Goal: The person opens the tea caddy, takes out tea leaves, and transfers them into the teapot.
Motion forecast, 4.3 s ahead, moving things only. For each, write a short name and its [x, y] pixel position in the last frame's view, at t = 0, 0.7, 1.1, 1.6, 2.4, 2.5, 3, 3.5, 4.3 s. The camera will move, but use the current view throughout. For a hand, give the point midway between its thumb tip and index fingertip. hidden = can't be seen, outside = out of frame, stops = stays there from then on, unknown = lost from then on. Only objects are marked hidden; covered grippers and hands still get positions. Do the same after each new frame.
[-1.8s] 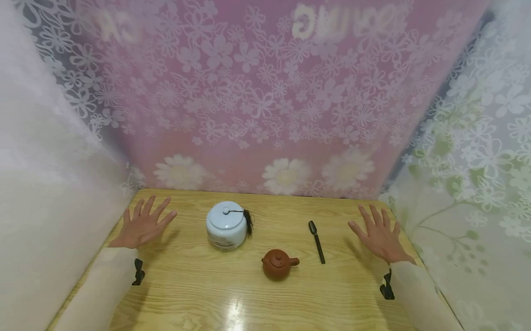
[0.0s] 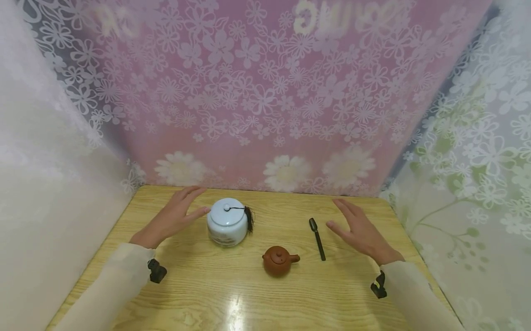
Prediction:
small brown clay teapot lid: [279, 255] [279, 255] [279, 255] [279, 255] [279, 255] [279, 255] [279, 256] [278, 255] [295, 260]
left hand: [215, 197] [248, 210] [264, 223] [275, 237] [281, 255] stops
right hand: [335, 210] [318, 217] [308, 224] [299, 235] [288, 251] [286, 252] [281, 252] [282, 251] [298, 257]

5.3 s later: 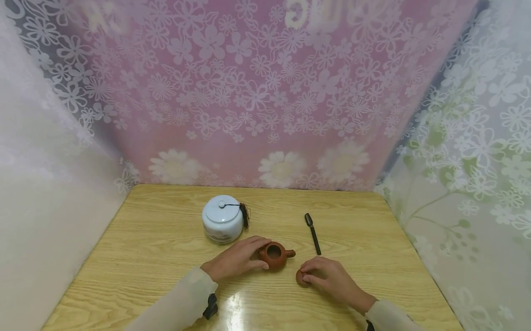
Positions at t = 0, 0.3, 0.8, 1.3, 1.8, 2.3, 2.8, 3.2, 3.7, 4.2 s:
left hand: [277, 252] [276, 249] [265, 223] [244, 202] [228, 204] [222, 209] stops
right hand: [307, 275] [308, 265] [306, 225] [284, 201] [265, 190] [245, 193] [228, 195] [220, 201] stops

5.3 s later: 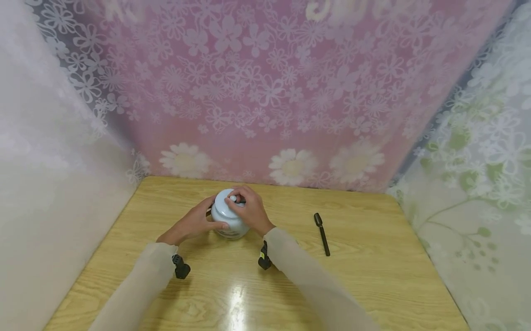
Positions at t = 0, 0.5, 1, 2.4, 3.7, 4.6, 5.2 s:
white tea caddy lid with tassel: [230, 203] [231, 203] [233, 210] [222, 266] stops
right hand: [234, 199] [234, 200] [236, 209] [225, 262] [299, 222] [326, 240] [337, 239]

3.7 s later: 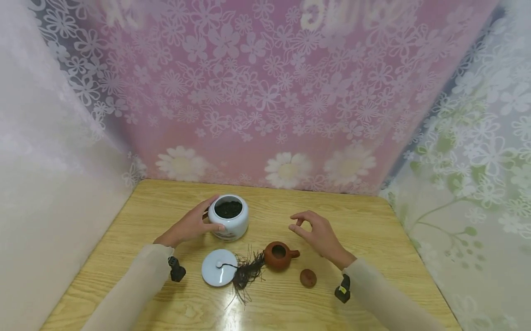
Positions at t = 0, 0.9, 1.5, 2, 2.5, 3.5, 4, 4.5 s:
dark tea scoop: hidden [318, 236] [315, 235] [320, 232] [316, 217] [255, 194] [243, 200] [238, 203]
right hand: [294, 223] [321, 241] [331, 239] [341, 234] [337, 216] [278, 189] [257, 196] [247, 202]

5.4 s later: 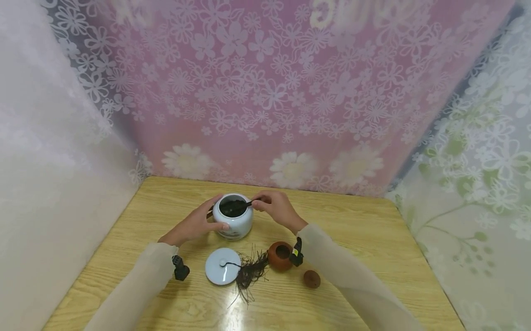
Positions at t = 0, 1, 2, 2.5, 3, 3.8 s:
dark tea scoop: [247, 203] [258, 199] [299, 226] [302, 245] [302, 244] [291, 221]
right hand: [257, 202] [282, 196] [324, 223] [326, 239] [320, 240] [311, 215]

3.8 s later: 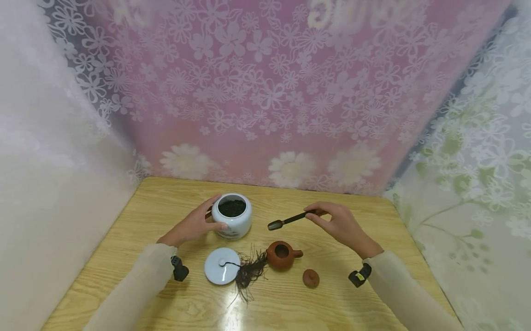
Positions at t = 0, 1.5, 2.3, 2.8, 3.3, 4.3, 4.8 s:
dark tea scoop: [290, 220] [245, 200] [243, 202] [245, 202] [247, 202] [260, 197] [284, 200]
right hand: [310, 214] [252, 199] [250, 202] [253, 202] [259, 199] [284, 194] [309, 198]

